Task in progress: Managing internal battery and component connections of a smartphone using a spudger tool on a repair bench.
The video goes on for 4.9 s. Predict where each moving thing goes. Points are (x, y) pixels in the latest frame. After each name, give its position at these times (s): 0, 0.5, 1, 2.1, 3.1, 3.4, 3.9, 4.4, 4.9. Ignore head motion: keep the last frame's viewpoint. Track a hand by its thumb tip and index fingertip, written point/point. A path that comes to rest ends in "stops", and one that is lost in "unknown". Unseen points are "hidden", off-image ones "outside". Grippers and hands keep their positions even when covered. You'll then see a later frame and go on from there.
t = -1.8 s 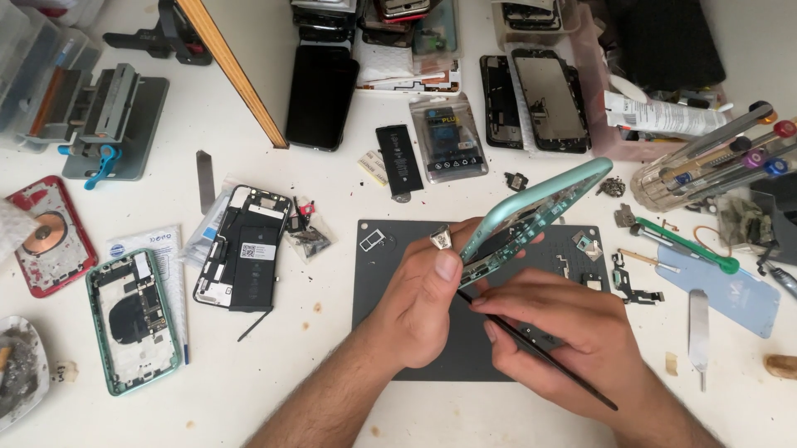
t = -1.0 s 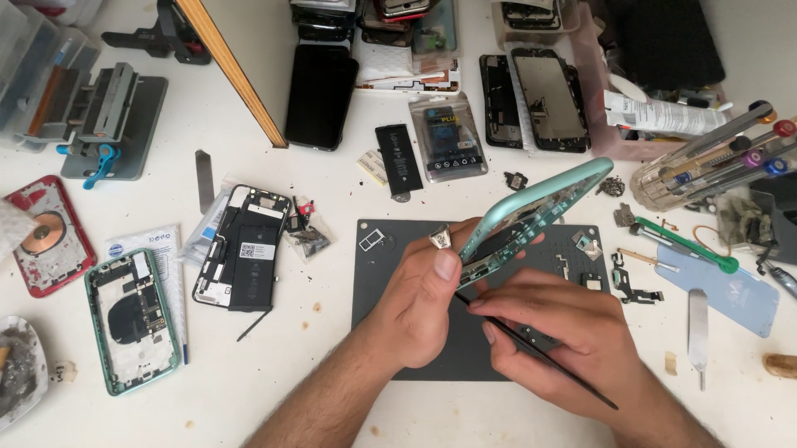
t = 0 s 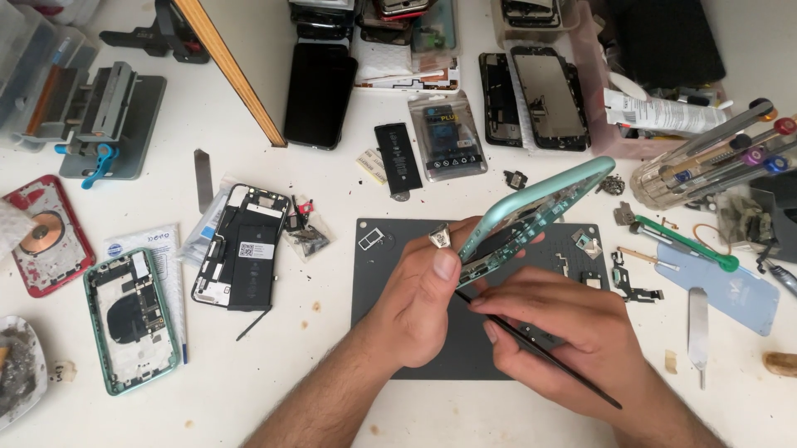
mint green phone housing: (530, 219) (531, 219) (530, 219) (520, 219) (509, 217) (504, 216) (477, 203) (471, 207) (476, 211)
black tweezers: (539, 350) (537, 350) (537, 351) (533, 352) (530, 349) (530, 345) (633, 334) (562, 359) (557, 355)
left hand: (446, 253)/(525, 252) (445, 252)/(528, 244) (446, 250)/(522, 254) (440, 246)/(523, 238) (426, 242)/(521, 240) (424, 239)/(520, 237) (423, 208)/(495, 203) (430, 206)/(490, 200) (437, 208)/(492, 204)
right hand: (486, 324)/(472, 308) (485, 327)/(469, 308) (485, 327)/(470, 307) (484, 330)/(467, 314) (483, 333)/(465, 313) (483, 330)/(464, 311) (575, 312)/(572, 286) (538, 351)/(530, 335) (529, 339)/(524, 324)

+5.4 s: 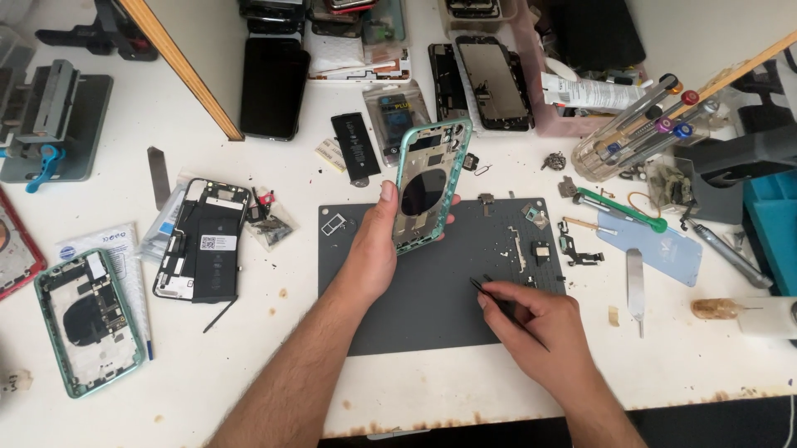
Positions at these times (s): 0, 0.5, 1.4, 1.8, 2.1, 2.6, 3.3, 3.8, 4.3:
mint green phone housing: (428, 185) (432, 201) (428, 201) (430, 200) (430, 202) (442, 201) (455, 205) (462, 209) (464, 210)
black tweezers: (511, 316) (508, 316) (511, 318) (511, 318) (515, 318) (563, 296) (510, 322) (498, 339) (495, 338)
left hand: (390, 184)/(447, 183) (393, 195)/(447, 185) (390, 196)/(445, 187) (392, 197)/(446, 188) (393, 197)/(445, 188) (403, 192)/(466, 190) (413, 199)/(478, 199) (418, 202)/(482, 209) (419, 203)/(483, 210)
right hand: (485, 303)/(481, 291) (483, 303)/(479, 291) (486, 305)/(482, 291) (487, 305)/(483, 291) (490, 305)/(484, 290) (530, 289)/(511, 277) (470, 310)/(458, 291) (455, 320)/(447, 302) (470, 325)/(444, 311)

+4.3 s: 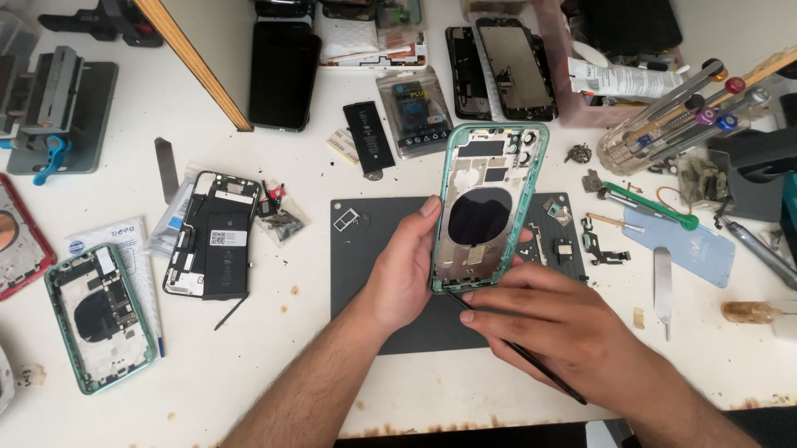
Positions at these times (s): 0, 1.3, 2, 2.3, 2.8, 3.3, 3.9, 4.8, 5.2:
mint green phone housing: (486, 209) (495, 217) (499, 219) (500, 220) (495, 216) stops
black tweezers: (519, 348) (532, 337) stops
left hand: (438, 202)/(506, 209) (443, 208)/(502, 207) (455, 218)/(508, 225) (454, 219)/(505, 223) (449, 214)/(501, 218) (447, 211)/(514, 217) stops
right hand: (492, 333)/(465, 318) (487, 319)/(471, 302) stops

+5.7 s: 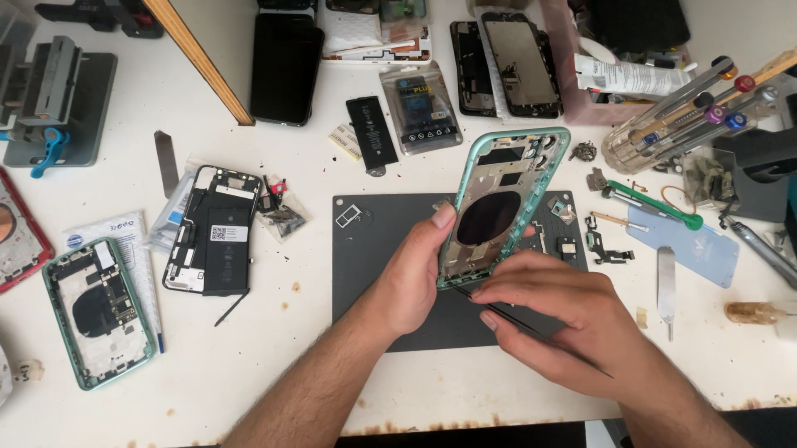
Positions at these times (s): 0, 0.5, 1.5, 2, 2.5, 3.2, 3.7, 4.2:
mint green phone housing: (498, 209) (499, 209) (500, 209) (484, 195) (480, 194) (490, 202) stops
left hand: (450, 207)/(518, 209) (451, 206)/(519, 216) (454, 209)/(512, 219) (433, 202)/(499, 193) (429, 200)/(496, 190) (430, 203)/(492, 202) (432, 210)/(485, 218) (435, 210)/(510, 215)

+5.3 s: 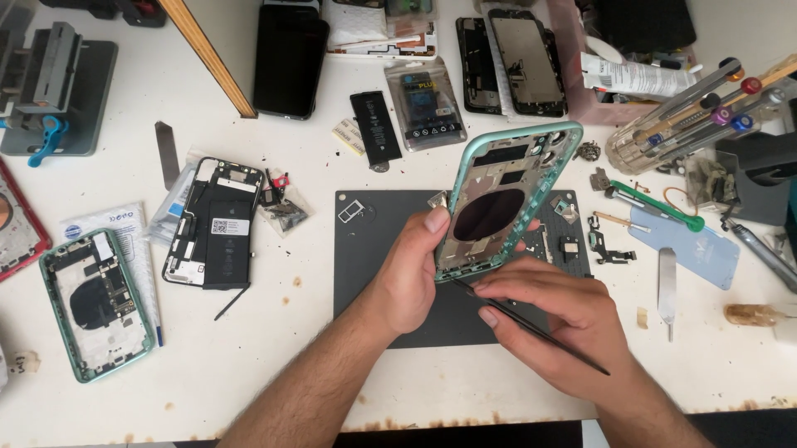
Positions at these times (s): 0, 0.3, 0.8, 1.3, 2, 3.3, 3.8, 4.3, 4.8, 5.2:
mint green phone housing: (501, 203) (501, 202) (501, 202) (502, 202) (499, 205) (504, 215) (477, 192) (457, 188) (429, 233) (436, 230)
black tweezers: (532, 327) (532, 326) (529, 326) (527, 326) (516, 334) (508, 330) (596, 334) (654, 347) (632, 376) (654, 348)
left hand: (442, 212)/(482, 234) (443, 212)/(483, 232) (443, 211)/(473, 243) (444, 212)/(490, 224) (441, 209)/(440, 252) (442, 229)/(432, 264) (416, 197)/(488, 180) (422, 171)/(480, 181) (394, 220)/(450, 219) (408, 223)/(444, 205)
right hand: (483, 315)/(475, 295) (486, 314)/(475, 292) (481, 314)/(472, 294) (481, 315)/(469, 295) (477, 318)/(464, 303) (470, 318)/(461, 305) (529, 300)/(520, 279) (568, 305)/(580, 284) (570, 327)/(598, 346) (629, 342)/(619, 334)

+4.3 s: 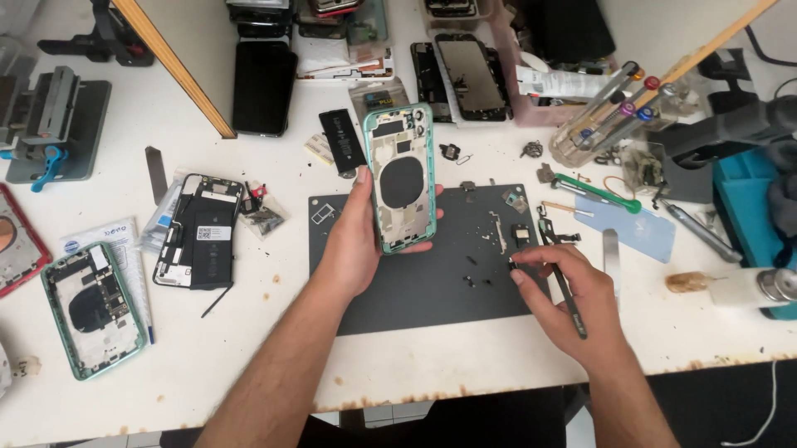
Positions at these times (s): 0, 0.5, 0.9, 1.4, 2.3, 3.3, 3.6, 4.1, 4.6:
mint green phone housing: (402, 178) (385, 221) (393, 219) (394, 215) (406, 218) stops
black tweezers: (565, 292) (559, 325) (587, 307) (576, 294) (569, 267) stops
left hand: (368, 164)/(425, 173) (351, 209)/(406, 209) (365, 212)/(401, 199) (381, 241)/(391, 199) (390, 261)/(407, 215) (389, 255)/(408, 214) (393, 259)/(410, 216) (395, 272)/(418, 220) (392, 272)/(416, 221)
right hand: (511, 275)/(519, 256) (519, 298)/(542, 311) (576, 309)/(569, 304) (583, 303)/(572, 287) (492, 287)/(490, 280) (486, 288)/(486, 288) (476, 297)/(476, 287) (472, 292)/(468, 276) (492, 290)/(481, 267)

